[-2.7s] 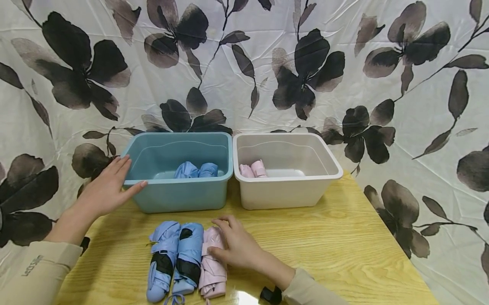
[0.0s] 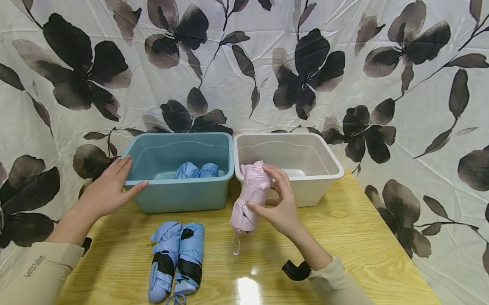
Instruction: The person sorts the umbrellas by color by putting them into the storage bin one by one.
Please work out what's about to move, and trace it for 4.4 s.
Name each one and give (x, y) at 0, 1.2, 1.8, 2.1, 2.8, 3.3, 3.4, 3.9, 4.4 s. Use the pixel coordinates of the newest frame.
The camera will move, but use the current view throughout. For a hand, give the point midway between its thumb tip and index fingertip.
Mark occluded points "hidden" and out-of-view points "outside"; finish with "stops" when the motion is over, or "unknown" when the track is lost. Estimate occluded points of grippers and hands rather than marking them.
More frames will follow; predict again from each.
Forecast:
pink folded umbrella: (250, 198) (287, 140) (277, 157) (276, 162) (274, 170) stops
right hand: (248, 185) (285, 128) (268, 146) (266, 154) (266, 167) (265, 173) (266, 172) (271, 152) (304, 155)

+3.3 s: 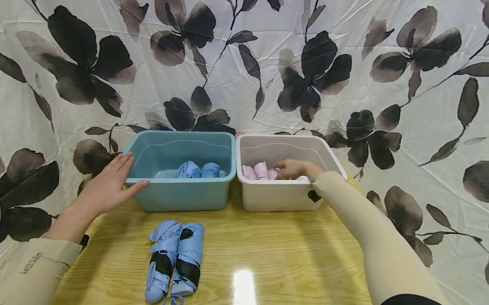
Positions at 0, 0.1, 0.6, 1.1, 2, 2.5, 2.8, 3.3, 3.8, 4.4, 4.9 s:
lavender-blue folded umbrella: (161, 261) (161, 261) (161, 261) (161, 261) (161, 261) (163, 262) (164, 261) (163, 260) (162, 260) (164, 241) (163, 208)
left hand: (136, 169) (136, 169) (136, 169) (137, 169) (138, 199) (162, 232) (167, 234) (169, 232) (166, 231) (162, 212) (153, 182)
right hand: (267, 174) (268, 173) (274, 154) (307, 158) unknown

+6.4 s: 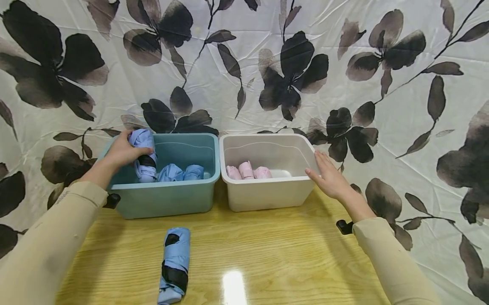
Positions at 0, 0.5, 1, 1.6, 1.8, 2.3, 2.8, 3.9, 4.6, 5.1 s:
lavender-blue folded umbrella: (144, 157) (150, 165) (156, 169) (163, 174) stops
left hand: (136, 140) (144, 154) (149, 166) (154, 173) (155, 173) (157, 160) (158, 149) (169, 222) (179, 238) (180, 238)

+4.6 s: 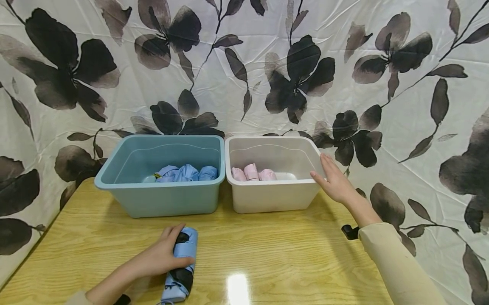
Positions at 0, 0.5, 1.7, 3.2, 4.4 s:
sky-blue folded umbrella: (181, 263) (181, 264) (172, 220) (143, 151) (153, 173)
left hand: (184, 238) (185, 238) (166, 196) (143, 132) (146, 170)

